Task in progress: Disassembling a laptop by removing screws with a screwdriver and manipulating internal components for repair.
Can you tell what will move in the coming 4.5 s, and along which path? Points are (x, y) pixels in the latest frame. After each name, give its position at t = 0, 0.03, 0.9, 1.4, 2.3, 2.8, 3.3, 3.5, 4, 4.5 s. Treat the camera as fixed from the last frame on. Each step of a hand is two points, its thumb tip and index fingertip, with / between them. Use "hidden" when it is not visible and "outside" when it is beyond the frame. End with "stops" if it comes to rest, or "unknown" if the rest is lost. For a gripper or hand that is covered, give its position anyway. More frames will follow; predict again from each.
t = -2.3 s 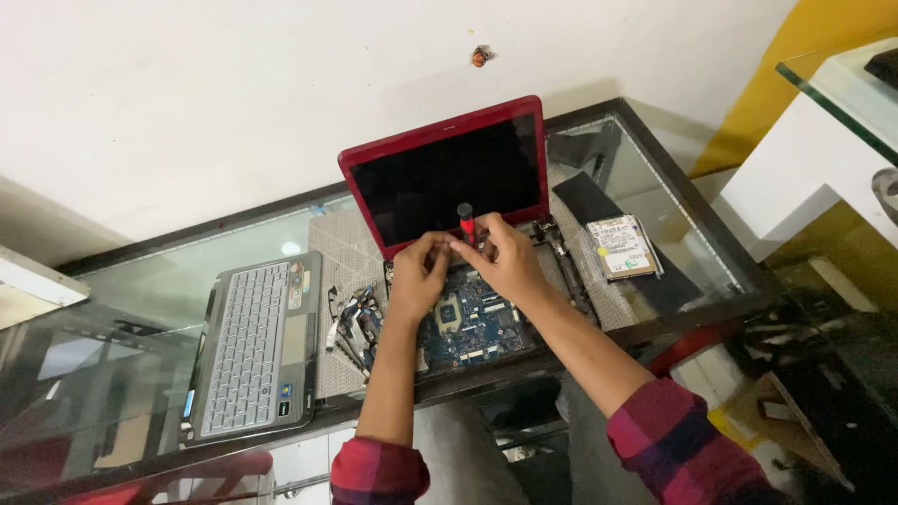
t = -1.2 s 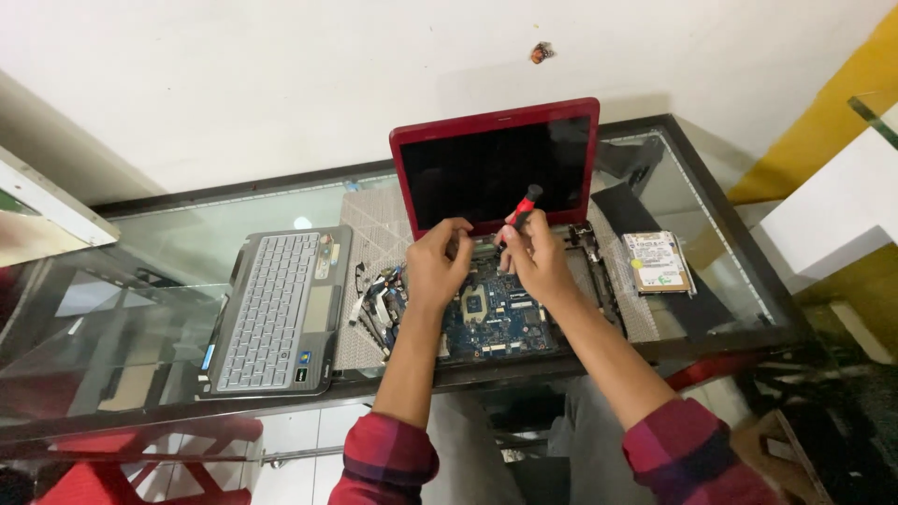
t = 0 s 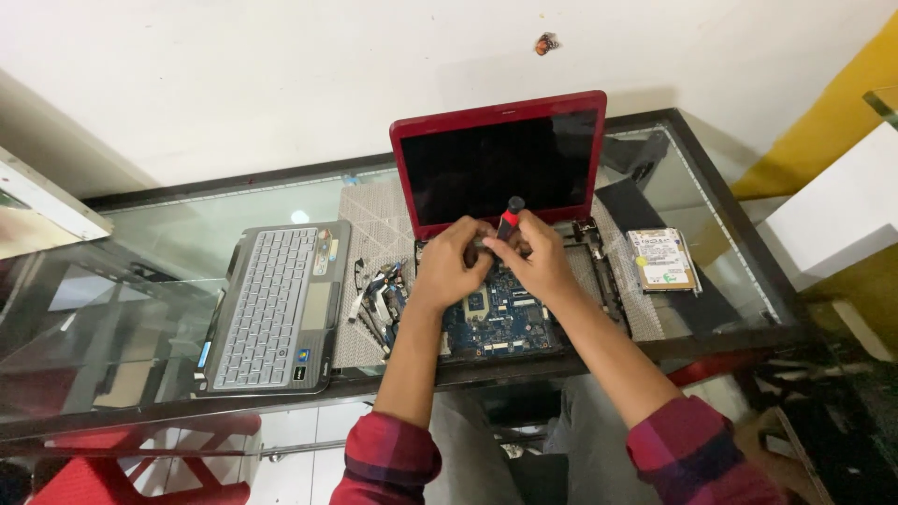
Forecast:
red and black screwdriver: (505, 229) (506, 228) (494, 224) stops
left hand: (489, 253)/(495, 237) (491, 255)/(496, 238) (497, 255)/(486, 248) (498, 259)/(486, 249) (501, 257)/(492, 256) (498, 258)/(485, 247) (500, 255)/(490, 251) (501, 257)/(489, 255) (497, 255)/(487, 243) (497, 251)/(487, 253)
right hand: (488, 239)/(503, 234) (489, 239)/(504, 233) (490, 236)/(494, 228) stops

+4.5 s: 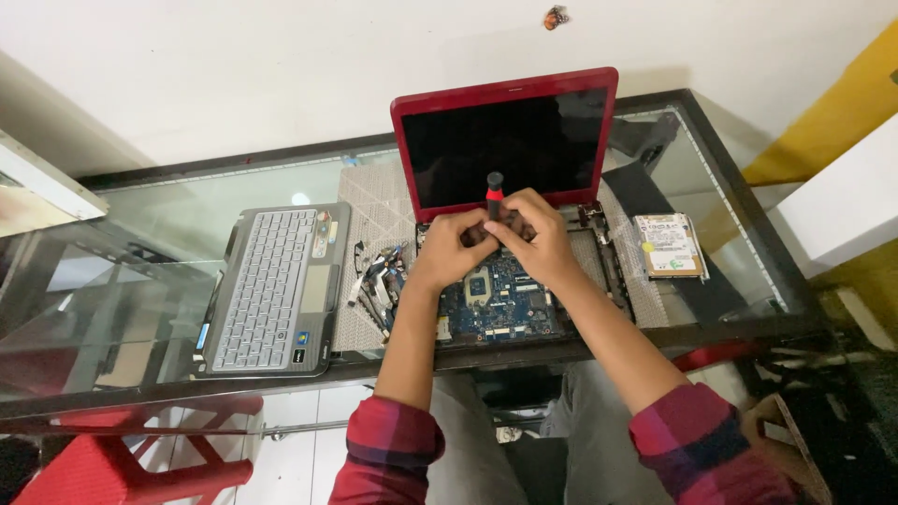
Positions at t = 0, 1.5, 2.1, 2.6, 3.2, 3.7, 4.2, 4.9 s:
red and black screwdriver: (494, 208) (498, 211) (500, 200) (535, 177) (579, 173) (633, 169) (610, 198) (612, 198)
left hand: (502, 236)/(492, 239) (500, 243)/(493, 234) (487, 234)/(503, 229) (481, 244)/(495, 243) (484, 245)/(494, 248) (485, 240)/(492, 245) (485, 242)/(488, 247) (497, 253)/(497, 251)
right hand: (488, 220)/(496, 211) (492, 225)/(496, 221) (499, 217)/(501, 211) (532, 198)/(535, 198) (574, 191)/(571, 182) (625, 184)/(630, 167) (605, 216)/(613, 201) (606, 217)/(614, 200)

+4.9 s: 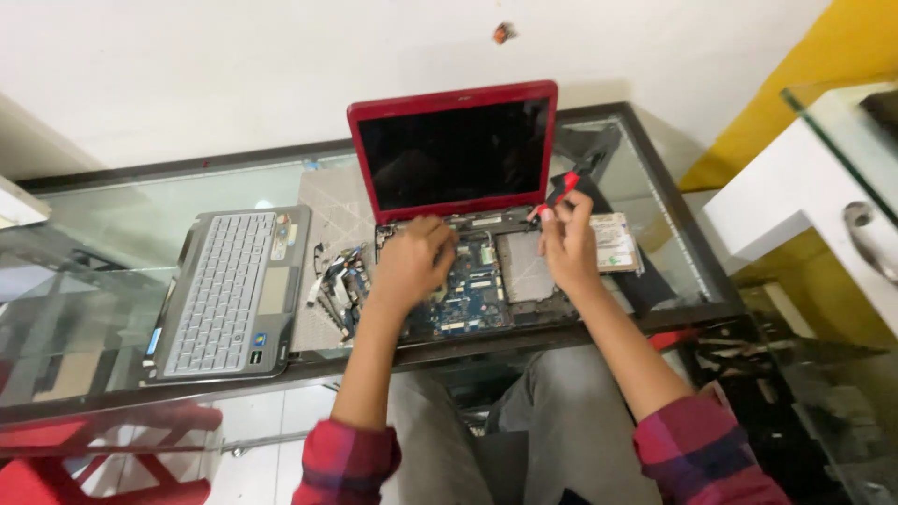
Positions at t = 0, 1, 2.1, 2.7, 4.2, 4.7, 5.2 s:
red and black screwdriver: (556, 196) (550, 220) (559, 258) (584, 246) (566, 251) stops
left hand: (450, 248)/(451, 247) (467, 292)/(462, 295) (484, 309)/(479, 309) (486, 308)/(478, 309) (488, 309)/(477, 310) (487, 309)/(478, 311) (477, 298)/(473, 306)
right hand: (550, 214)/(557, 199) (543, 234)/(545, 221) (550, 275)/(550, 267) (575, 259)/(578, 252) (565, 267)/(552, 253) (560, 270)/(545, 255) (563, 269)/(551, 250)

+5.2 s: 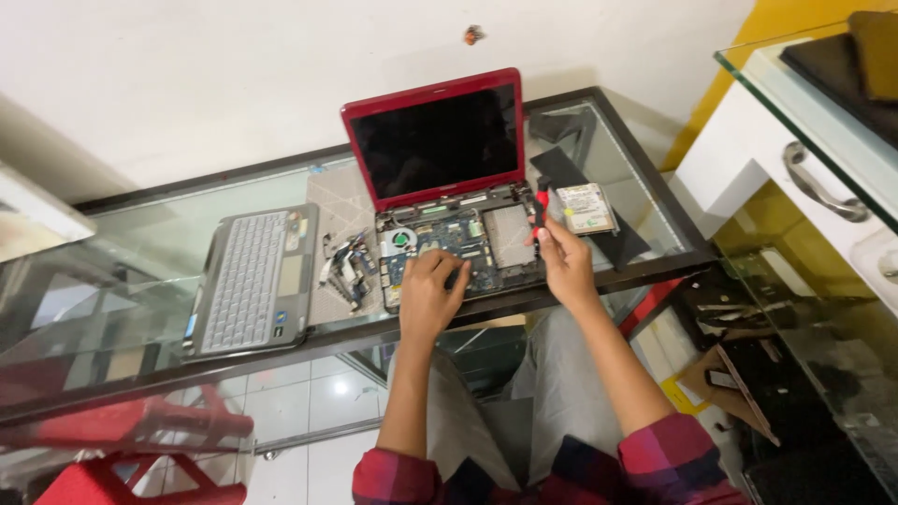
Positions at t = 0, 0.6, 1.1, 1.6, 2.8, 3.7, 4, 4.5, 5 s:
red and black screwdriver: (539, 216) (556, 217) (556, 221) (485, 229) (459, 254) (467, 251) (458, 259) (445, 266) (442, 272)
left hand: (467, 262)/(464, 270) (426, 270)/(419, 254) (404, 268)/(414, 260) (402, 272)/(420, 260) (406, 256)/(400, 240) (400, 250)/(411, 247) (398, 254)/(402, 249) (396, 255)/(400, 242) (392, 257)/(397, 240)
right hand: (543, 232)/(531, 217) (548, 228)/(549, 221) (546, 229)/(548, 223) (476, 241)/(475, 230) (442, 253)/(448, 246) (451, 250)/(458, 244) (443, 261)/(445, 251) (435, 264)/(429, 253) (435, 272)/(423, 258)

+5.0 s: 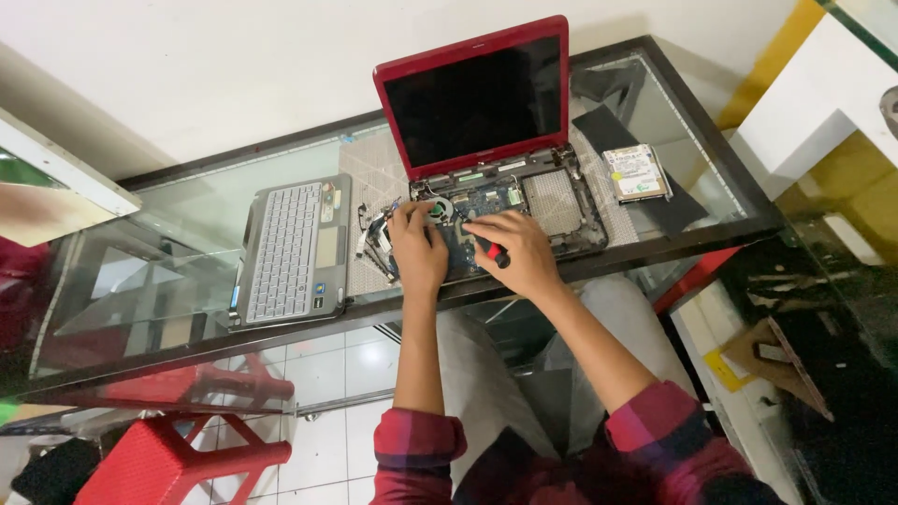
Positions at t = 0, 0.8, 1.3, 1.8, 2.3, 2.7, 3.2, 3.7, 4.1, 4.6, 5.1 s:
red and black screwdriver: (483, 243) (506, 221) (515, 217) (514, 220) (511, 209) (510, 205) (509, 207) (509, 209) (509, 211) (503, 208) (515, 207)
left hand: (430, 228)/(435, 210) (458, 219)/(460, 213) (465, 227)/(468, 221) (465, 226)/(465, 216) (463, 228)/(459, 223) (465, 231)/(465, 226) (466, 232)/(462, 215) (463, 231)/(460, 217) (459, 228)/(462, 219) stops
right hand: (476, 243)/(464, 229) (491, 219)/(488, 213) (515, 210)/(506, 217) (509, 213)/(503, 213) (506, 218)/(512, 201) (509, 214)/(509, 198) (510, 216)/(512, 199) (510, 218)/(511, 203) (505, 217)/(509, 209) (507, 216)/(506, 210) (510, 208)/(507, 206)

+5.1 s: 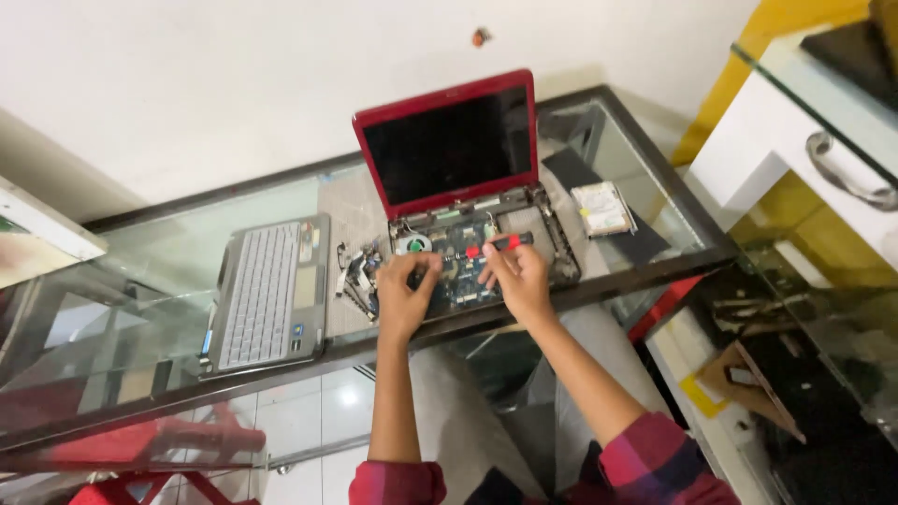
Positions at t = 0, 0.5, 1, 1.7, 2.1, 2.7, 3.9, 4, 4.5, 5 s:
red and black screwdriver: (491, 247) (497, 251) (496, 251) (498, 251) (498, 249) (497, 250) (496, 251) (496, 250) (504, 251) (493, 266)
left hand: (441, 263)/(441, 260) (438, 268)/(437, 264) (439, 271)/(440, 265) (441, 270)/(441, 264) (443, 272)/(441, 264) (441, 268)/(438, 260) (445, 271)/(439, 265) (442, 269)/(440, 263) (426, 258)/(436, 252) (418, 257)/(431, 262)
right hand: (487, 249)/(484, 247) (497, 250)/(494, 245) (496, 251)/(492, 247) (498, 251)/(492, 246) (497, 249)/(492, 245) (495, 251)/(489, 246) (494, 250)/(489, 245) (496, 250)/(491, 244) (504, 250)/(499, 246) (485, 267)/(486, 263)

